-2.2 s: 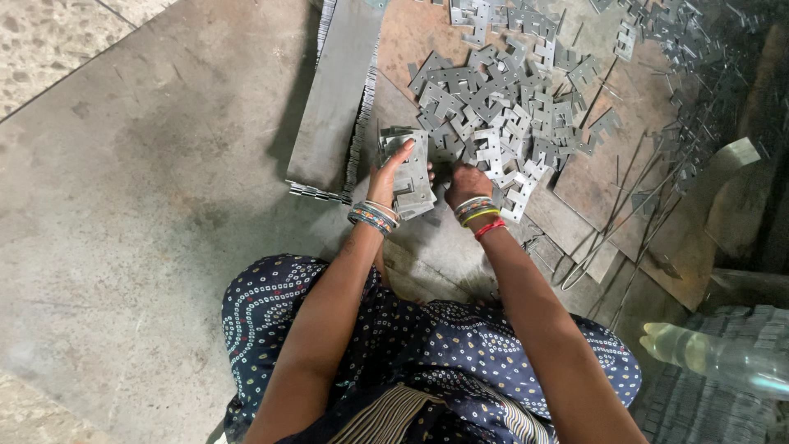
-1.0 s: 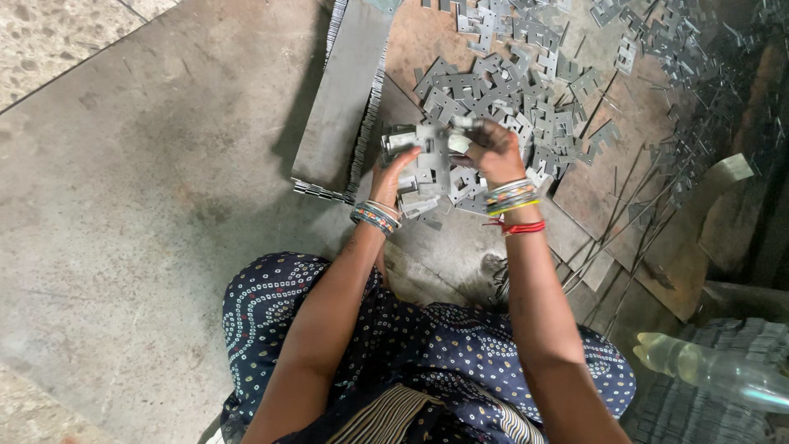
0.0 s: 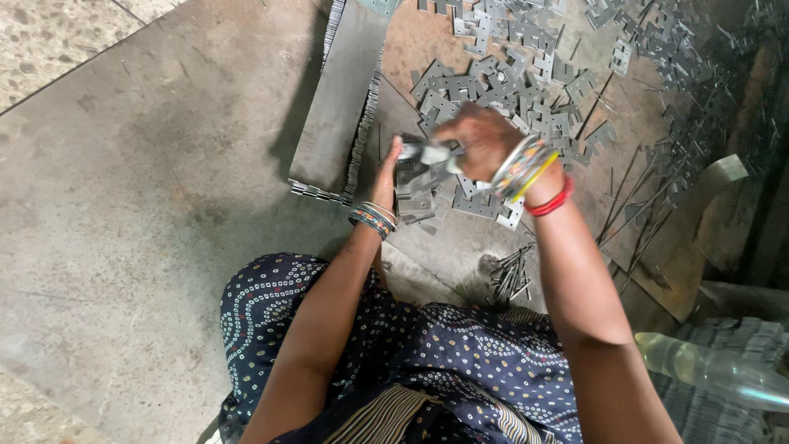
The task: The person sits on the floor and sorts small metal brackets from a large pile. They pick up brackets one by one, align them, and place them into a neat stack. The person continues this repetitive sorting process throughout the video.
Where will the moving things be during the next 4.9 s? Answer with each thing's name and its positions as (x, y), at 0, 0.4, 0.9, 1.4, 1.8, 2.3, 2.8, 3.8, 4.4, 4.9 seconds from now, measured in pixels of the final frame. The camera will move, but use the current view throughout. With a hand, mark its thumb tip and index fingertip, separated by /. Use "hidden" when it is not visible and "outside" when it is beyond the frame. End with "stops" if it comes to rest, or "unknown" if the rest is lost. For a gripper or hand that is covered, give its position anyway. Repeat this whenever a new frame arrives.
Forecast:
stack of E-shaped metal brackets: (417, 176) (402, 164) (403, 161) (410, 163) (405, 160) (409, 165) (409, 168) (412, 174) (442, 217) (430, 238)
left hand: (392, 140)/(401, 131) (398, 142)/(415, 148) (406, 142)/(418, 145) (408, 144)/(413, 140) (406, 145)/(408, 141) (413, 150)/(412, 145) (408, 151)/(420, 148) (413, 151)/(419, 154) (433, 239)/(429, 203) (455, 238)/(440, 215)
right hand: (456, 154)/(433, 141) (435, 190)/(438, 168) (429, 202)/(440, 185) (465, 159)/(465, 140) (421, 181)/(419, 169) (478, 156)/(485, 148) (439, 204)/(456, 196) (456, 176)/(447, 173) (440, 241)/(478, 201) (443, 257)/(463, 218)

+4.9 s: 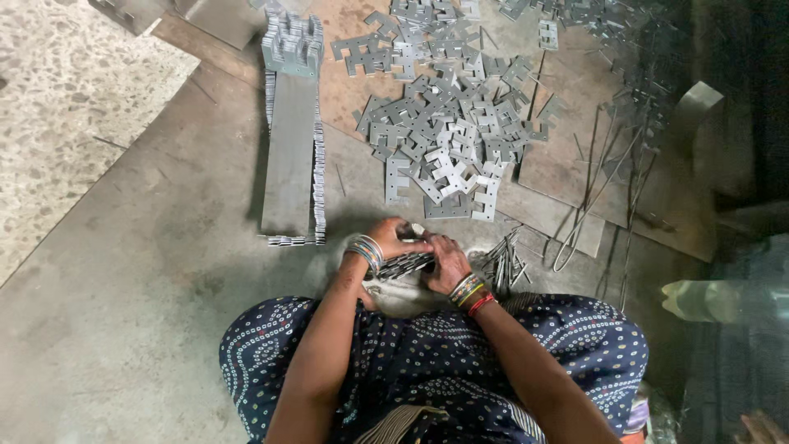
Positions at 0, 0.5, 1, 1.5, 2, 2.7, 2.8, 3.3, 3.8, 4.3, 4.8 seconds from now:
stack of E-shaped metal brackets: (406, 258) (396, 233) (394, 243) (398, 230) (403, 230) (399, 238) (401, 239) (403, 237) (396, 219) (286, 81) (288, 77)
left hand: (426, 251)/(411, 234) (361, 190)/(383, 199) (363, 193)/(381, 194) (370, 192)/(391, 191) (370, 190)/(393, 192) (374, 194)/(395, 199) (374, 195)/(390, 199) (394, 200)/(390, 200) (316, 236)/(292, 218) (310, 240)/(284, 241) (308, 232)/(283, 240)
right hand: (424, 272)/(427, 232) (408, 255)/(421, 211) (406, 260)/(415, 210) (407, 256)/(429, 207) (405, 250)/(429, 201) (410, 256)/(420, 213) (410, 256)/(412, 216) (399, 257)/(410, 216) (391, 240)/(400, 212) (289, 109)/(294, 59) (281, 101)/(268, 50)

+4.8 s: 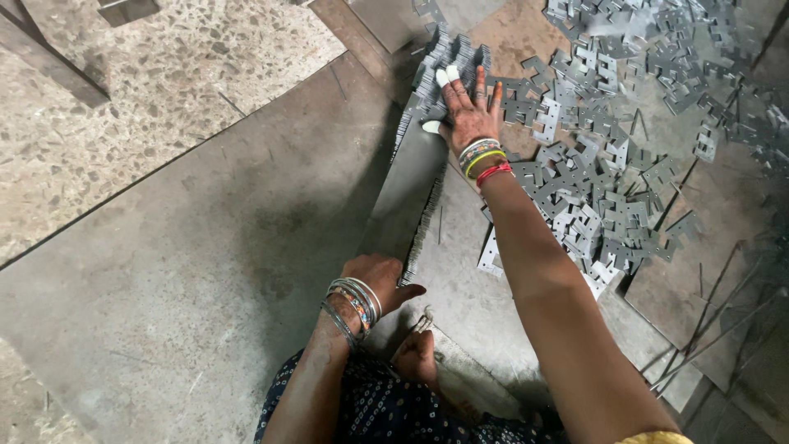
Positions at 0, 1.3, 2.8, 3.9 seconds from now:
stack of E-shaped metal brackets: (438, 102) (457, 153) stops
thin stack of E-shaped metal brackets: hidden (498, 307) (501, 288) (487, 264)
left hand: (423, 292)/(390, 286) (519, 330)/(509, 304) (524, 303)/(507, 290) (513, 268)/(497, 259)
right hand: (430, 130)/(441, 77) (609, 292)/(615, 290) (596, 287)/(593, 271) (597, 344)/(597, 328)

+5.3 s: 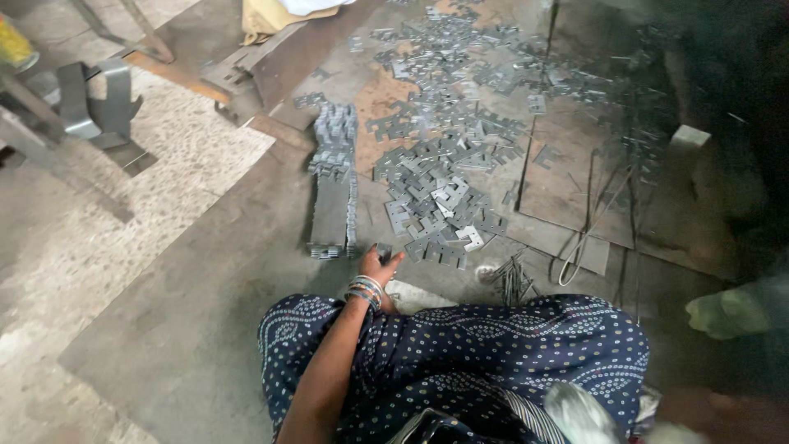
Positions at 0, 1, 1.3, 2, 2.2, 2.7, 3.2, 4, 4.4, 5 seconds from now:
thin stack of E-shaped metal brackets: (385, 253) (387, 256) (385, 253) (391, 252) (391, 255) (381, 254) (409, 257) (416, 244) (413, 241) (420, 248)
E-shaped metal bracket: hidden hidden hidden hidden hidden hidden hidden hidden (486, 240) (462, 228)
left hand: (403, 256)/(387, 252) (408, 260)/(392, 259) (405, 255)/(393, 257) (409, 255)/(398, 259) (412, 258)/(398, 260) (411, 254)/(399, 255) (427, 257)/(419, 260) (427, 224)/(427, 228) (424, 224)/(422, 226) (427, 231)/(428, 237)
right hand: (632, 406)/(676, 397) (572, 294)/(610, 307) (511, 291)/(531, 282) outside outside/(575, 439) (560, 429)/(587, 434) (660, 353)/(671, 361) (570, 269)/(568, 260) (505, 222)/(509, 221) (484, 247)/(483, 248)

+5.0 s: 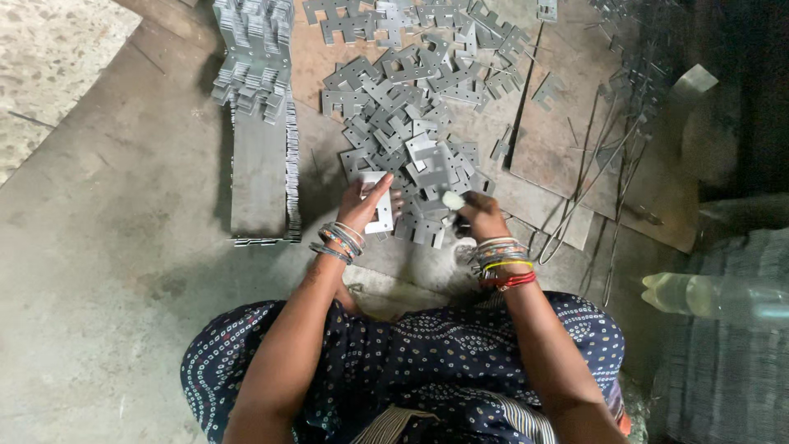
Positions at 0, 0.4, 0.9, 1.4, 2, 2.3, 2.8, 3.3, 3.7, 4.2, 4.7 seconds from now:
left hand: (387, 180)/(387, 185) (383, 186)/(383, 182) (372, 172)/(384, 182) (385, 187)/(385, 187) (379, 177)/(381, 181) (382, 179)/(390, 190) (387, 190)/(383, 186) (383, 180)/(388, 183) (382, 178)/(385, 187) (374, 181)/(380, 180) (346, 168)/(367, 173)
right hand: (460, 204)/(457, 203) (440, 177)/(423, 154) (435, 184)/(437, 165) (456, 206)/(449, 188) (465, 208)/(461, 194) (448, 198)/(449, 186) (451, 213)/(459, 201) (473, 209)/(475, 185) (479, 209)/(469, 193) (425, 176)/(440, 166) (425, 167)/(440, 156)

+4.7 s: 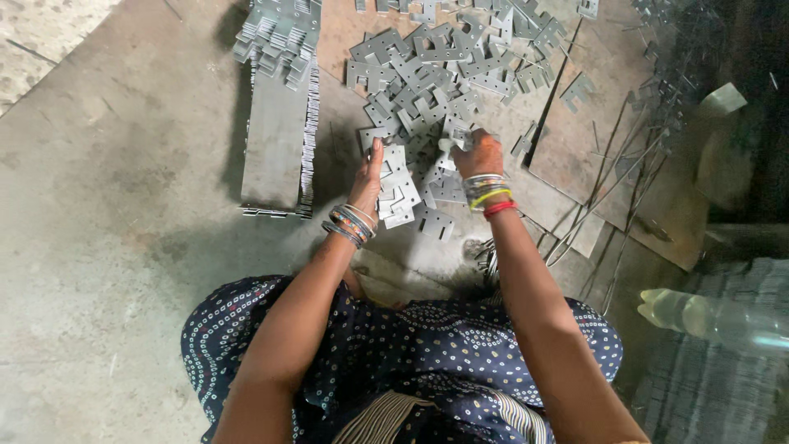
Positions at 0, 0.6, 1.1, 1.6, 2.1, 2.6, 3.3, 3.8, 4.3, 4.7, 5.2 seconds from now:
thin stack of E-shaped metal brackets: (396, 186) (393, 184) (393, 181) (390, 182) (399, 183) (395, 184) (411, 189) (421, 175) (436, 188) (427, 186) (405, 180)
left hand: (375, 142)/(392, 150) (400, 153)/(399, 153) (374, 139)/(397, 149) (380, 138)/(401, 154) (387, 143)/(408, 154) (394, 142)/(408, 157) (415, 151)/(422, 159) (421, 131)/(431, 146) (442, 144)/(449, 157) (409, 134)/(436, 149) (344, 135)/(415, 139)
right hand: (450, 150)/(466, 141) (488, 135)/(490, 130) (458, 155)/(471, 148) (498, 170)/(488, 142) (491, 179)/(496, 158) (498, 175)/(501, 161) (504, 182)/(490, 161) (495, 227)/(507, 207) (503, 181)/(496, 167) (494, 220)/(506, 210) (451, 215)/(446, 195)

